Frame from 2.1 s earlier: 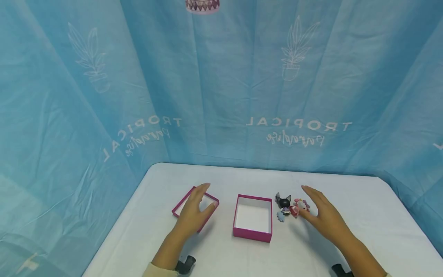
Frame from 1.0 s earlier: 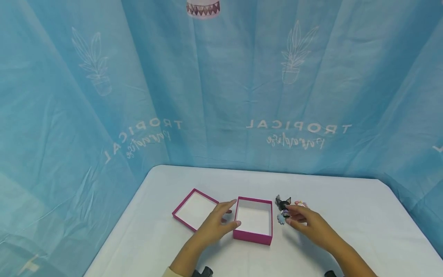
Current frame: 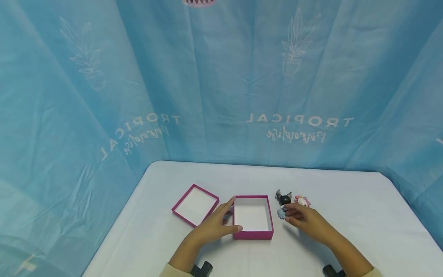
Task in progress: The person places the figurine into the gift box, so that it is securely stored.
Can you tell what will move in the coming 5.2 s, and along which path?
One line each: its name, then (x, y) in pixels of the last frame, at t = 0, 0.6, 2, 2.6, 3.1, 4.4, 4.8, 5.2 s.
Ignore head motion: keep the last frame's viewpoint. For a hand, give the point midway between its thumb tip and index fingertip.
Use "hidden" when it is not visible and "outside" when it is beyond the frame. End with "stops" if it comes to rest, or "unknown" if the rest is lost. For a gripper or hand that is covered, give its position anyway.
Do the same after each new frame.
right hand: (276, 211) (273, 212) (272, 220) (272, 220) (273, 214) (268, 207) stops

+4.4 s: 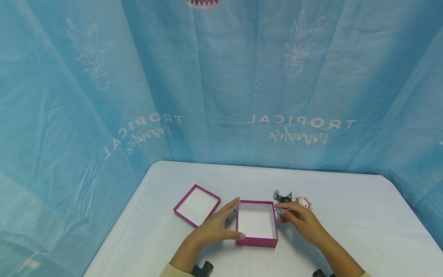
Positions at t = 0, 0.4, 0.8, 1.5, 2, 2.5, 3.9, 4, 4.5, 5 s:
small light blue figurine: (279, 213) (278, 212) (277, 211) (273, 208) (272, 207) (267, 207) (252, 212) (251, 213) (246, 213) (244, 213)
right hand: (270, 208) (269, 206) (267, 206) (264, 207) (262, 206) (258, 207) (244, 212) (243, 212) (239, 212) (236, 213)

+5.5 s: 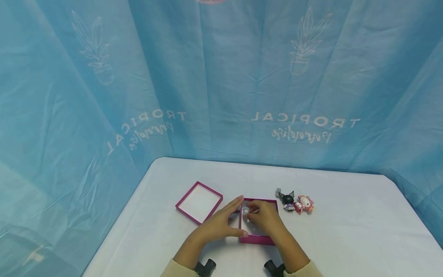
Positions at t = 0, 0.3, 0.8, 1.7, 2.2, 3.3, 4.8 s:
right hand: (238, 210) (238, 211) (238, 211) (239, 211) (240, 210) (253, 195) (282, 190)

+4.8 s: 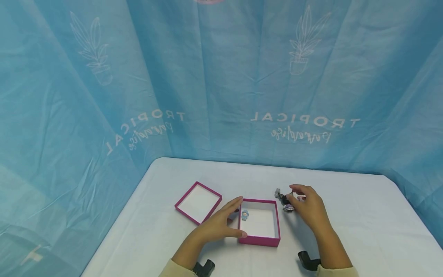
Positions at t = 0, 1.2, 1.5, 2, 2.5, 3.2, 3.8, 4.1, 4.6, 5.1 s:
pink and white Hello Kitty figurine: (300, 199) (303, 203) (303, 203) (304, 202) (305, 201) (304, 197) (297, 193) (291, 196) (282, 199) (272, 206)
right hand: (281, 190) (295, 200) (295, 200) (295, 199) (297, 199) (294, 193) (288, 191) (283, 193) (272, 197) (262, 205)

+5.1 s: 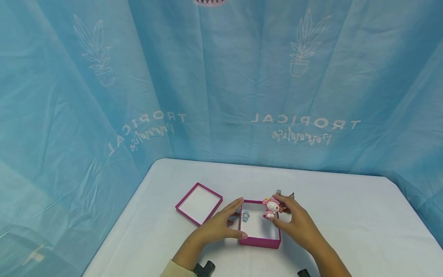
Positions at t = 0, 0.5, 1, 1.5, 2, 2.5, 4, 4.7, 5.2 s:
pink and white Hello Kitty figurine: (273, 208) (266, 213) (259, 219) (252, 223) (251, 225) (251, 227) stops
right hand: (263, 206) (258, 212) (251, 219) (245, 222) (243, 224) (243, 227) (242, 225) (243, 217) (245, 213)

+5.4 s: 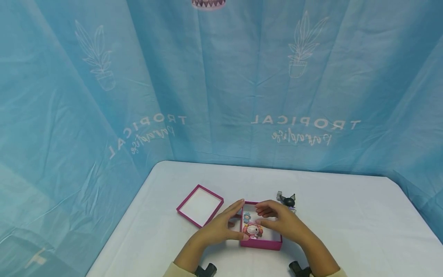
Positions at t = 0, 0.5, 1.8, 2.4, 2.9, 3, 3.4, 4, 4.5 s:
right hand: (249, 213) (256, 207) (280, 197) (283, 200) (283, 202) (283, 203) (284, 203) (286, 202) (285, 199)

